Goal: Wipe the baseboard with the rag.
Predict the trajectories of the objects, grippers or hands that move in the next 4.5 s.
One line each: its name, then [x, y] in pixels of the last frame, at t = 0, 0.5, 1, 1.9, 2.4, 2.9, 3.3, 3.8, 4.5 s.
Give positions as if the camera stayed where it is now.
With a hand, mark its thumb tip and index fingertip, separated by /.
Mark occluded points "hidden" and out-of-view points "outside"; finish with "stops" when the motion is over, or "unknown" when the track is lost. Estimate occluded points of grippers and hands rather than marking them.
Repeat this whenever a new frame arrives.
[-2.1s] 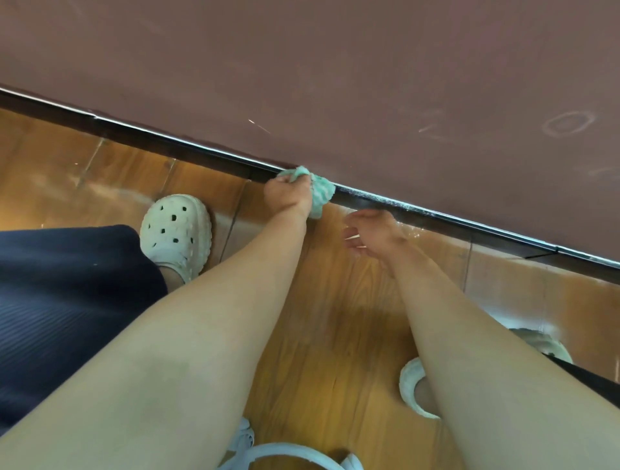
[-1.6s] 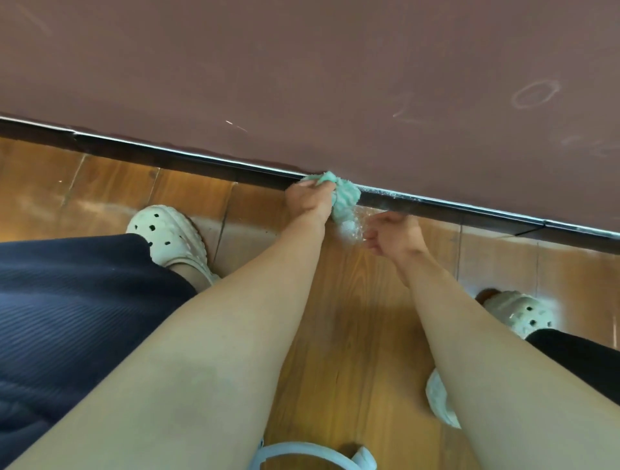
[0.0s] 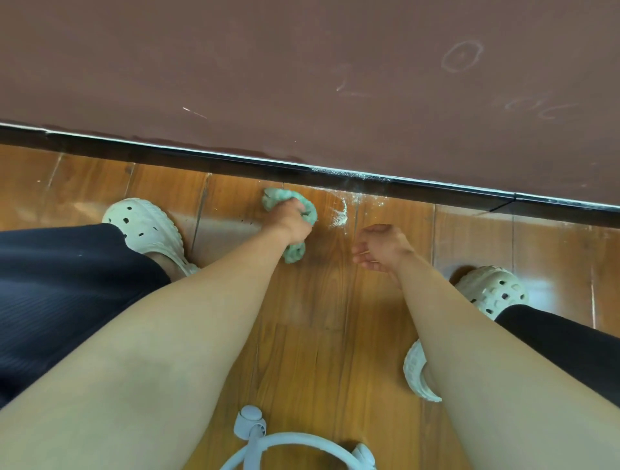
green striped rag: [294, 207] [327, 233] [331, 228] [372, 234] [366, 202] [353, 206] [352, 210] [395, 208] [363, 202]
left hand: [303, 227]/[303, 206] [315, 221]/[322, 216] [298, 198]/[289, 201] [314, 210]/[326, 213] [307, 190]/[316, 193] [295, 194]/[306, 193] [286, 199]/[295, 196] [291, 187]/[300, 184] [282, 185]/[291, 182]
right hand: [363, 235]/[358, 234] [337, 237]/[350, 222] [339, 240]/[354, 227] [387, 223]/[394, 218] [337, 213]/[340, 204] [352, 231]/[338, 216] [331, 229]/[320, 218] [368, 224]/[368, 208] [348, 215]/[350, 192]

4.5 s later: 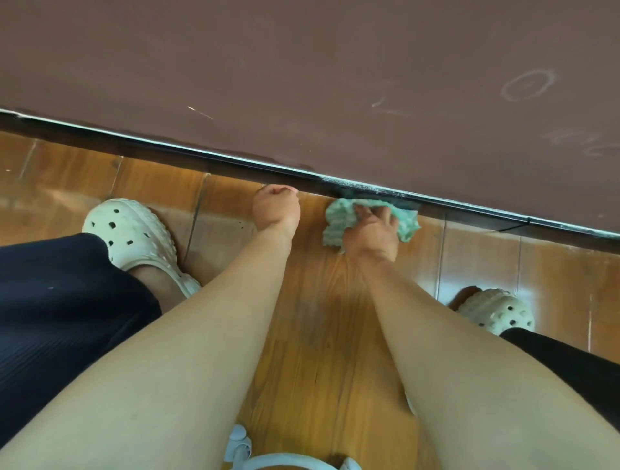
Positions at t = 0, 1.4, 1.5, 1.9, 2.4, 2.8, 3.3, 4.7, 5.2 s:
green striped rag: [372, 215] [313, 208] [304, 204] [329, 213] [346, 233] [345, 243] [327, 247] [339, 191] [348, 192]
left hand: [288, 193]/[299, 192] [241, 202]/[245, 206] [236, 203]/[240, 208] [255, 196]/[255, 197] [297, 210]/[302, 214] [344, 215]/[340, 227] [350, 221]/[324, 230] [328, 175]/[317, 189] [341, 180]/[322, 187]
right hand: [356, 229]/[358, 203] [295, 223]/[290, 194] [282, 216]/[274, 187] [327, 230]/[320, 199] [366, 230]/[351, 218] [363, 228]/[354, 228] [329, 237]/[336, 214] [376, 235]/[369, 238] [388, 246]/[384, 249]

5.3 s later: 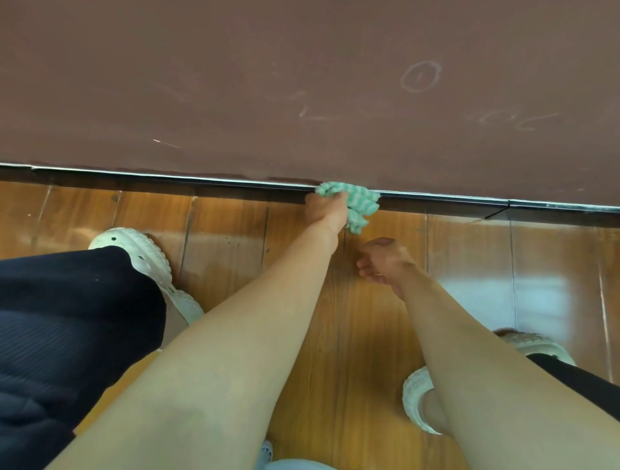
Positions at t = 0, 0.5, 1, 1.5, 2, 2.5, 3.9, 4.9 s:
green striped rag: [354, 201] [340, 200] [341, 199] [334, 198] [339, 197] [345, 199] [332, 198] [387, 202]
left hand: [343, 191]/[327, 197] [329, 190]/[320, 197] [331, 189]/[320, 198] [321, 192]/[306, 201] [324, 189]/[309, 202] [328, 188]/[313, 202] [320, 189]/[314, 199] unknown
right hand: [363, 246]/[361, 250] [361, 236]/[356, 241] [363, 230]/[356, 233] [372, 233]/[366, 237] [382, 235]/[375, 236] [387, 237]/[378, 237] [380, 244]/[372, 243] [418, 228]/[417, 228]

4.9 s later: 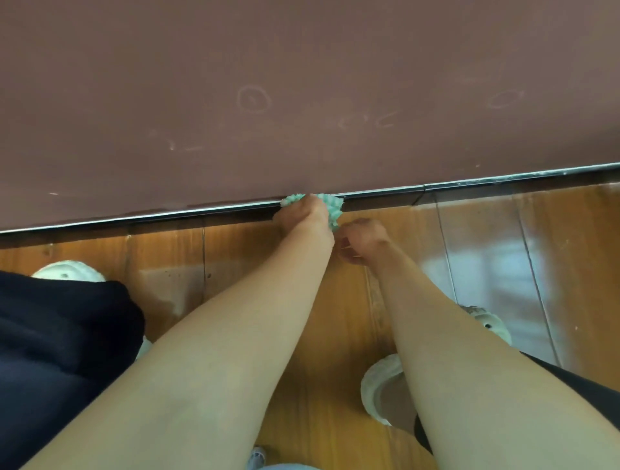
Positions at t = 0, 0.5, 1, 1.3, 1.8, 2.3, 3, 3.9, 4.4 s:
green striped rag: [310, 208] [336, 206] [350, 212] [353, 225] [408, 251] [393, 219] [380, 201] [369, 205] [385, 205]
right hand: [342, 229]/[342, 228] [378, 232]/[372, 238] [385, 213]/[390, 199] [374, 232]/[361, 222] [438, 236]/[420, 218] [406, 210]/[396, 199] [423, 217]/[416, 212] [412, 215]/[407, 209] [432, 226]/[426, 224]

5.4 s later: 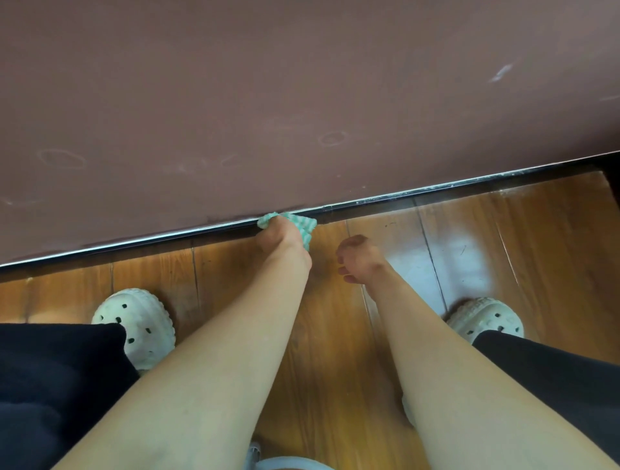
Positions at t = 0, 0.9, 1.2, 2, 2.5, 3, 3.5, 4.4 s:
green striped rag: [296, 226] [356, 216] [382, 210] [389, 209] [386, 213] [362, 210] [378, 212] [412, 211]
left hand: [280, 223]/[288, 222] [346, 206]/[347, 210] [384, 205]/[372, 204] [373, 205]/[381, 202] [367, 208]/[384, 208] [359, 205]/[345, 212] [368, 202]/[373, 205] [414, 199]/[402, 202]
right hand: [342, 250]/[340, 248] [388, 258]/[383, 255] [405, 260]/[400, 256] [427, 248]/[420, 247] [429, 242]/[420, 240] [419, 242]/[413, 241] [418, 239]/[412, 238] [418, 247]/[412, 248]

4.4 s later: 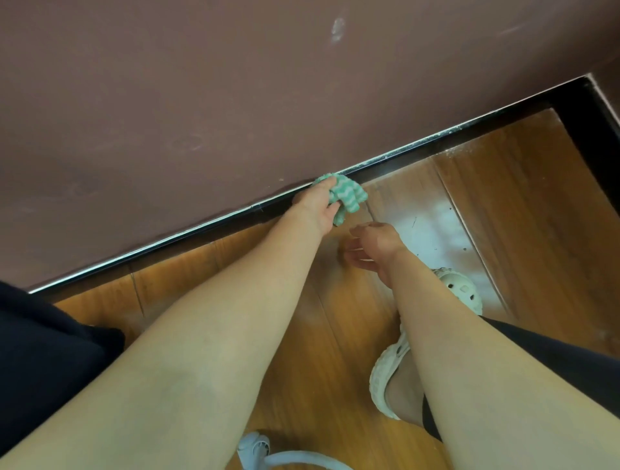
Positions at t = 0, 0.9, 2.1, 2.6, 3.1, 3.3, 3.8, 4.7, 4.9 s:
green striped rag: [344, 195] [284, 232] [364, 250] [366, 172] [347, 185] [382, 173] [357, 180] [328, 195] [319, 200]
left hand: [341, 182]/[334, 186] [275, 204]/[247, 215] [294, 195]/[308, 202] [292, 189]/[305, 199] [306, 192]/[310, 199] [311, 192]/[316, 197] [293, 196]/[299, 201] [294, 198]/[303, 207] [297, 204]/[305, 210]
right hand: [356, 231]/[353, 232] [301, 239]/[303, 232] [373, 213]/[369, 227] [364, 165]/[370, 169] [355, 171]/[362, 173] [376, 167]/[382, 171] [364, 171]/[370, 169] [323, 190]/[326, 191] [324, 188]/[324, 185]

